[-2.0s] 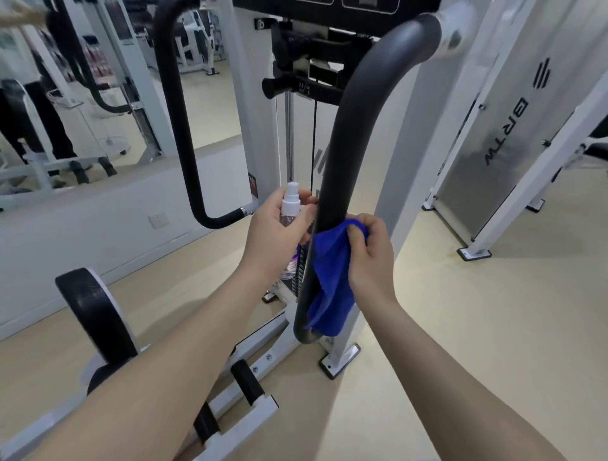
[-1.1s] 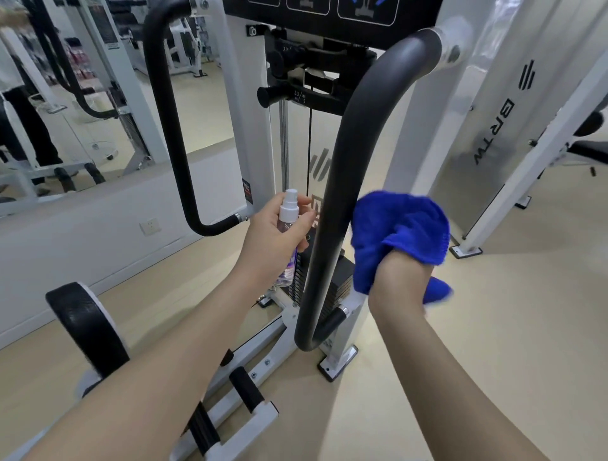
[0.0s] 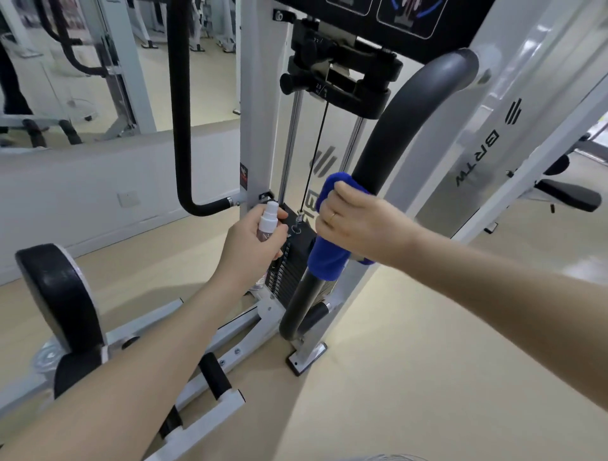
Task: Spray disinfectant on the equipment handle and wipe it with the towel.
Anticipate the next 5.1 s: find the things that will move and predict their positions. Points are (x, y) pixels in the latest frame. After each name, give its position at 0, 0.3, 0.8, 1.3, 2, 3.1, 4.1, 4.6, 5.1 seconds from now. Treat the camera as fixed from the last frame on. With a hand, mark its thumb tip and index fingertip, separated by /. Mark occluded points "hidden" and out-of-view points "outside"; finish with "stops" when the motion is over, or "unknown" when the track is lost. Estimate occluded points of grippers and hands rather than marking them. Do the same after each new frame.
small clear spray bottle: (263, 240) (284, 220) (287, 196) (344, 161) (294, 162) (292, 174) (239, 283) (229, 254) (171, 120)
blue towel: (333, 228) (340, 147) (440, 58) (437, 112) (439, 126) (416, 93) (297, 365) (266, 262) (217, 151)
left hand: (284, 223)/(286, 216) (307, 203)/(308, 196) (313, 174)/(318, 170) (385, 160)/(385, 124) (327, 139)/(323, 124) (325, 147)/(324, 139) (262, 275)/(263, 273) (245, 232)/(247, 203) (182, 92)/(179, 65)
right hand: (362, 214)/(343, 213) (398, 111)/(382, 109) (457, 86)/(447, 66) (404, 85)/(397, 77) (417, 88)/(410, 66) (372, 113)/(454, 65) (296, 342)/(294, 346) (265, 229)/(274, 222) (232, 107)/(234, 106)

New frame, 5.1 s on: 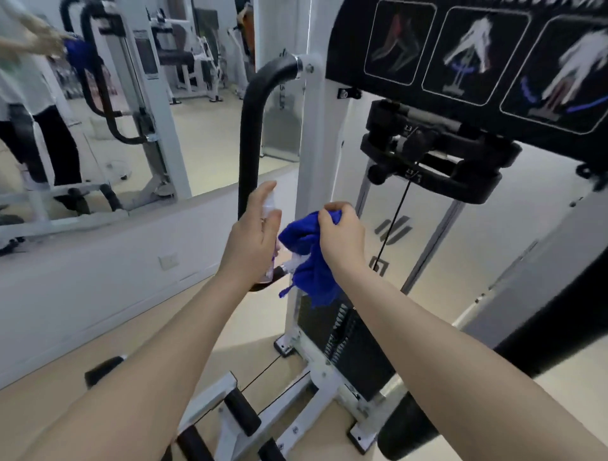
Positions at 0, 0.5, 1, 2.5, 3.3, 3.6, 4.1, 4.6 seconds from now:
small clear spray bottle: (268, 238) (254, 110) (256, 113) (210, 195) (233, 189) (219, 176) (220, 183) (223, 180)
blue towel: (310, 257) (293, 158) (294, 144) (239, 152) (256, 174) (286, 147) (244, 163) (254, 133)
left hand: (279, 208)/(274, 178) (263, 101)/(264, 64) (263, 106)/(266, 79) (220, 181)/(214, 167) (248, 163)/(247, 162) (220, 145)/(222, 147) (240, 168)/(221, 158) (238, 163)/(224, 155)
right hand: (326, 210)/(324, 205) (292, 118)/(303, 111) (295, 103)/(294, 108) (249, 179)/(245, 164) (287, 124)/(275, 138) (253, 128)/(251, 129) (257, 119)/(259, 126) (254, 156)/(241, 131)

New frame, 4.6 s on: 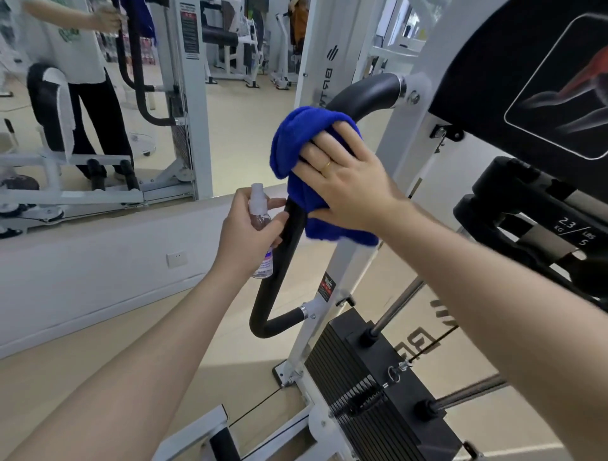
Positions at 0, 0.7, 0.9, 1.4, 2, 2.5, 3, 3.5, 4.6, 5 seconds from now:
small clear spray bottle: (260, 231) (273, 229) (273, 225) (249, 236) (211, 286) (197, 300) (205, 326) (202, 345) hidden hidden
blue towel: (313, 171) (391, 118) (358, 91) (342, 127) (287, 177) (281, 219) (265, 280) (264, 301) (294, 351) (314, 342)
left hand: (285, 209)/(269, 199) (298, 212)/(285, 195) (295, 210)/(285, 196) (270, 221)/(259, 202) (233, 273)/(223, 260) (215, 288)/(207, 278) (218, 317)/(212, 305) (214, 338)/(211, 324) (278, 338)/(280, 311) (285, 326)/(285, 308)
right hand: (308, 202)/(297, 165) (400, 100)/(395, 54) (358, 109)/(340, 71) (335, 130)/(321, 110) (305, 196)/(293, 163) (298, 232)/(288, 213) (262, 279)/(268, 274) (249, 325)/(258, 319) (302, 323)/(300, 334) (333, 326)/(327, 327)

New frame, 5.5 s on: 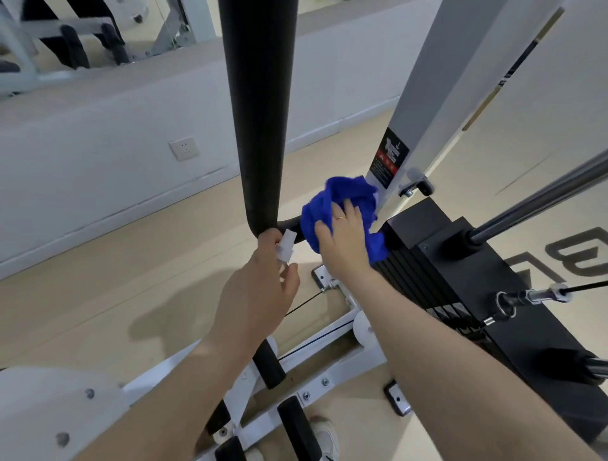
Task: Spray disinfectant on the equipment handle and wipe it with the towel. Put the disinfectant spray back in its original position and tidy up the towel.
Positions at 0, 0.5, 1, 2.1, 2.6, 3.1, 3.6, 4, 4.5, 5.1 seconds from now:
small clear spray bottle: (280, 264) (226, 258) (221, 245) (216, 233) (188, 271) (175, 307) (164, 351) outside hidden hidden
blue towel: (340, 214) (312, 221) (282, 243) (306, 220) (263, 267) (349, 242) (267, 307) outside outside hidden
left hand: (291, 261)/(280, 231) (244, 251)/(230, 233) (254, 232)/(247, 206) (259, 224)/(242, 203) (234, 250)/(229, 215) (231, 279)/(229, 259) (230, 297)/(220, 264) (287, 436)/(291, 403) outside unknown
right hand: (327, 216)/(318, 220) (304, 235)/(300, 223) (288, 230)/(282, 237) (311, 233)/(304, 225) (287, 234)/(269, 228) (339, 231)/(346, 220) (288, 300)/(265, 252) (344, 426)/(322, 421) outside unknown

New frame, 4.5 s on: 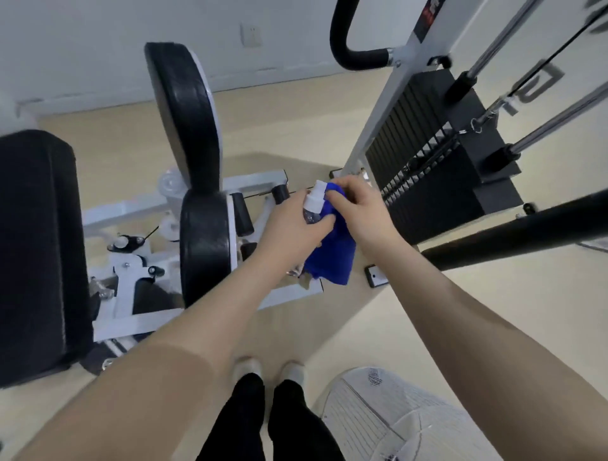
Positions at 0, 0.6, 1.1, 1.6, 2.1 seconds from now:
small clear spray bottle: (310, 219) outside outside outside outside
blue towel: (333, 242) outside outside outside outside
left hand: (333, 214)/(331, 210) (123, 447)/(118, 435) outside outside outside
right hand: (329, 193)/(324, 194) (142, 455)/outside outside outside outside

